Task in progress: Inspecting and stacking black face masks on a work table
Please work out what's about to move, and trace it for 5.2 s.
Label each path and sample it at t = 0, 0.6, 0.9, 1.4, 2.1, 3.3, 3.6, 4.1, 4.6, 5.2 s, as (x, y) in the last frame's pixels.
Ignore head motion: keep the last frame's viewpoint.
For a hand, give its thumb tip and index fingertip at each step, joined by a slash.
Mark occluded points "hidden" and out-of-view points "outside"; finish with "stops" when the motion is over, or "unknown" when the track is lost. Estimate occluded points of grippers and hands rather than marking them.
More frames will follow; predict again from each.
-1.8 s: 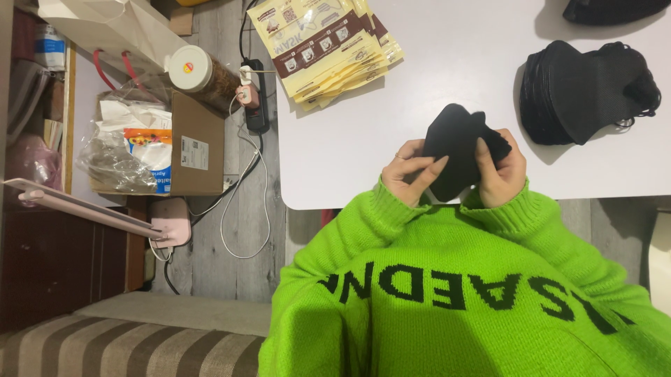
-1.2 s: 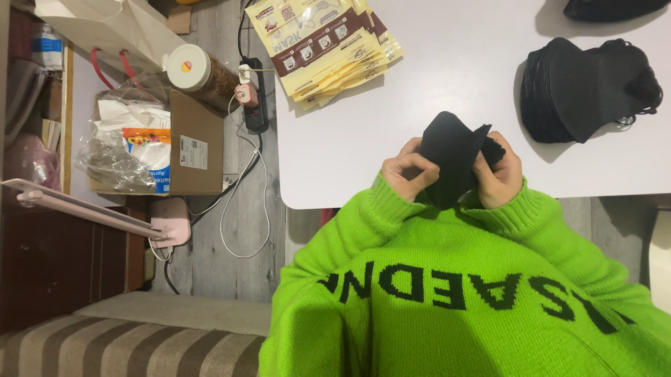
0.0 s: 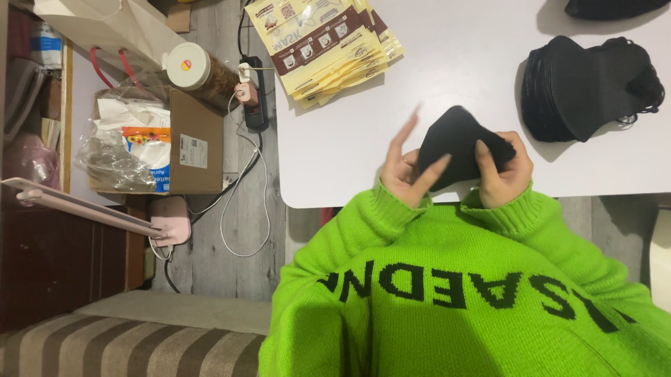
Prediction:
small stack of black face masks: (459, 147) (447, 138) (448, 139) (449, 138) (431, 135) (453, 139) (453, 143) (451, 143) (451, 144) (436, 143)
black face mask: (593, 86) (593, 86) (593, 81) (598, 79) (463, 129) (458, 135) (455, 142) (453, 142) (453, 143) hidden
black face mask: hidden hidden hidden hidden (592, 85) (592, 85) (592, 85) (589, 84) (594, 80) (480, 130)
left hand: (447, 163)/(428, 128) (432, 145)/(428, 122) (433, 147)/(427, 120) (432, 144)/(428, 119) (413, 144)/(413, 126) (429, 142)/(431, 119) (424, 146)/(422, 125) (423, 146)/(422, 126) (423, 145)/(422, 125) (424, 138)/(426, 122)
right hand: (483, 145)/(487, 145) (564, 122)/(588, 96) (561, 128)/(574, 99) (586, 121)/(596, 96) (452, 161)/(435, 160) (435, 200)/(427, 176) (541, 133)/(567, 105) (555, 123)/(576, 101) (585, 113)/(597, 92) (460, 157)/(455, 153)

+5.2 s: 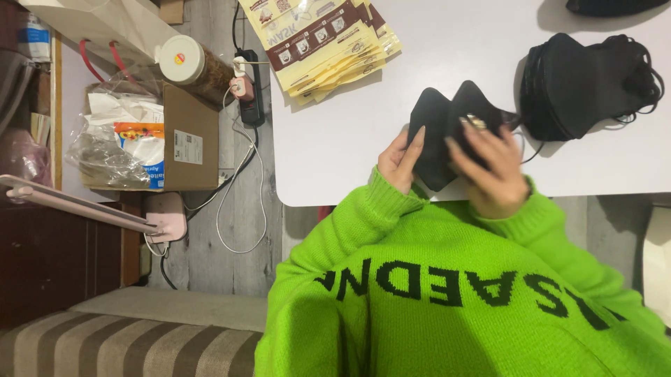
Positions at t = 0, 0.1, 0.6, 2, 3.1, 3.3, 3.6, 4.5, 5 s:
small stack of black face masks: (433, 138) (430, 133) (428, 130) (455, 134) (453, 141) (453, 141) (453, 139) (449, 138) (454, 132)
black face mask: (478, 126) (472, 129) (466, 130) (459, 132) (454, 141) (454, 140) (454, 138) hidden hidden
black face mask: (590, 83) (590, 83) (590, 83) (590, 83) (592, 72) (594, 72) (598, 118) (454, 127) (457, 129)
right hand: (457, 153)/(453, 148) (449, 156)/(434, 151) (452, 154)/(438, 162) (445, 179)/(429, 173) (581, 113)/(590, 91) (586, 111)/(595, 97) (574, 132)/(569, 130) (448, 170)/(428, 163) (447, 171)/(426, 163)

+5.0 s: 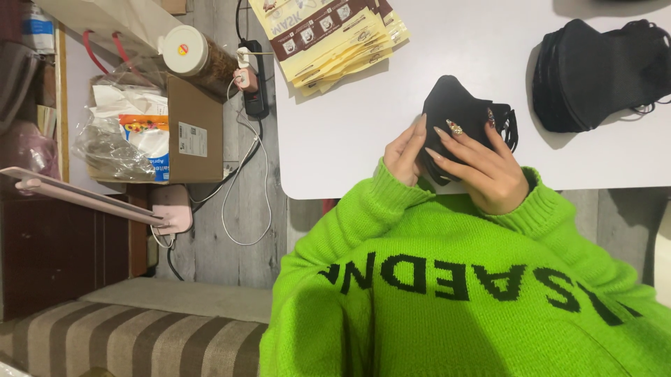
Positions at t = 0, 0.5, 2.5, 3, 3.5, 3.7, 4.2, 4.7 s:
small stack of black face masks: (461, 126) (462, 137) (472, 135) (473, 137) (459, 128) (453, 124) stops
black face mask: (605, 70) (605, 70) (605, 70) (605, 70) (605, 70) (605, 70) (602, 69) (619, 68)
left hand: (424, 131)/(425, 112) (434, 152)/(439, 130) (448, 144)/(448, 123) (449, 144)/(449, 122) (439, 133)/(435, 114) (431, 127)/(431, 107) stops
right hand: (454, 166)/(432, 158) (479, 163)/(502, 141) unknown

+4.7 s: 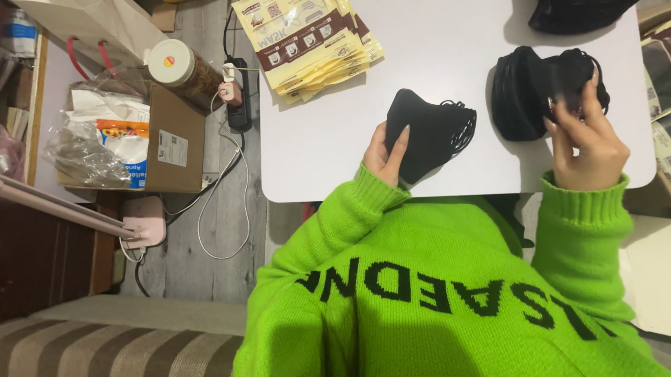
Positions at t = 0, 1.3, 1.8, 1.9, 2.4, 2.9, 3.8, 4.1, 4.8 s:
small stack of black face masks: (425, 132) (436, 128) (440, 126) (440, 126) (443, 128) (443, 137) (443, 135) (441, 134) (424, 133)
black face mask: (561, 84) (507, 96) (445, 123) (445, 123) (447, 125) (446, 135) (446, 134) (443, 133) hidden
black face mask: hidden hidden (553, 84) (553, 84) (553, 84) (553, 84) (560, 82) (613, 92) (456, 121)
right hand: (554, 117)/(558, 103) (492, 131)/(483, 123) (434, 164)/(420, 156) (434, 164)/(419, 155) (428, 172)/(418, 161) (526, 114)/(553, 90) (545, 110)/(555, 95) (566, 142)/(564, 125) (448, 154)/(429, 153)

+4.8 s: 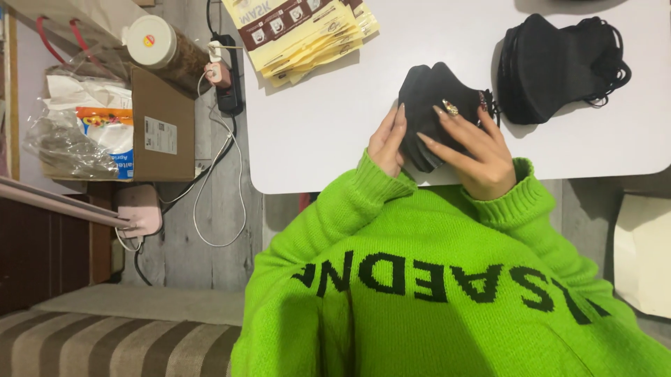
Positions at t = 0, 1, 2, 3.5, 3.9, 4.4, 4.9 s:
small stack of black face masks: (421, 117) (439, 116) (437, 123) (437, 121) (418, 120) (431, 120) (435, 118)
black face mask: (453, 111) (442, 115) (438, 122) (437, 121) hidden hidden hidden
black face mask: (561, 64) (561, 64) (555, 63) (584, 97) (464, 106) (448, 118) (443, 116)
left hand: (402, 122)/(398, 102) (422, 120)/(416, 90) (411, 123)/(409, 98) (410, 121)/(410, 95) (414, 117)/(406, 90) (401, 118)/(398, 102) (400, 118)/(396, 102)
right hand: (444, 145)/(425, 143) (419, 183)/(415, 159) (533, 105)/(566, 77) (563, 122)/(572, 122) (458, 138)/(441, 137) (451, 145)/(427, 147) (440, 157)/(420, 148)

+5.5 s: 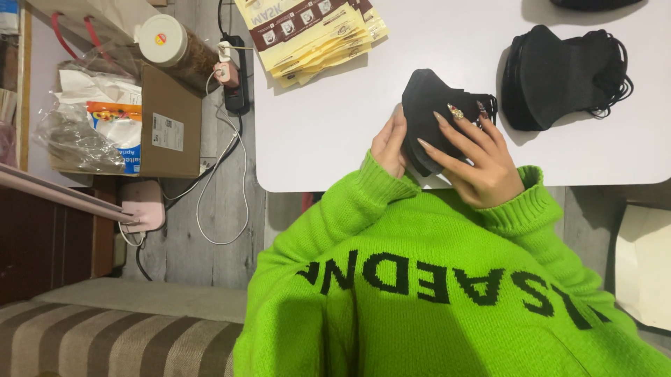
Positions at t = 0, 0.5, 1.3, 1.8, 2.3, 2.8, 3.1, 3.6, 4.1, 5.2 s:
small stack of black face masks: (442, 119) (440, 123) (439, 122) (439, 123) (440, 122) (438, 121) (415, 119) (429, 119) (438, 119) (440, 125)
black face mask: (562, 73) (562, 73) (560, 69) (563, 65) (569, 63) (567, 91) (451, 111) (442, 114) (442, 117) (442, 124)
left hand: (405, 121)/(404, 105) (418, 122)/(414, 93) (418, 121)/(415, 94) (418, 121)/(415, 92) (417, 121)/(413, 93) (416, 119)/(414, 91) (417, 121)/(408, 92) (404, 115)/(402, 95) (402, 122)/(399, 104) (423, 122)/(423, 96)
right hand: (438, 169)/(424, 150) (497, 139)/(506, 110) (529, 112)/(547, 90) (555, 102)/(557, 88) (557, 106)/(564, 86) (549, 138)/(540, 117) (445, 148)/(429, 142) (442, 149)/(427, 146) (437, 155)/(420, 151) (485, 143)/(492, 121)

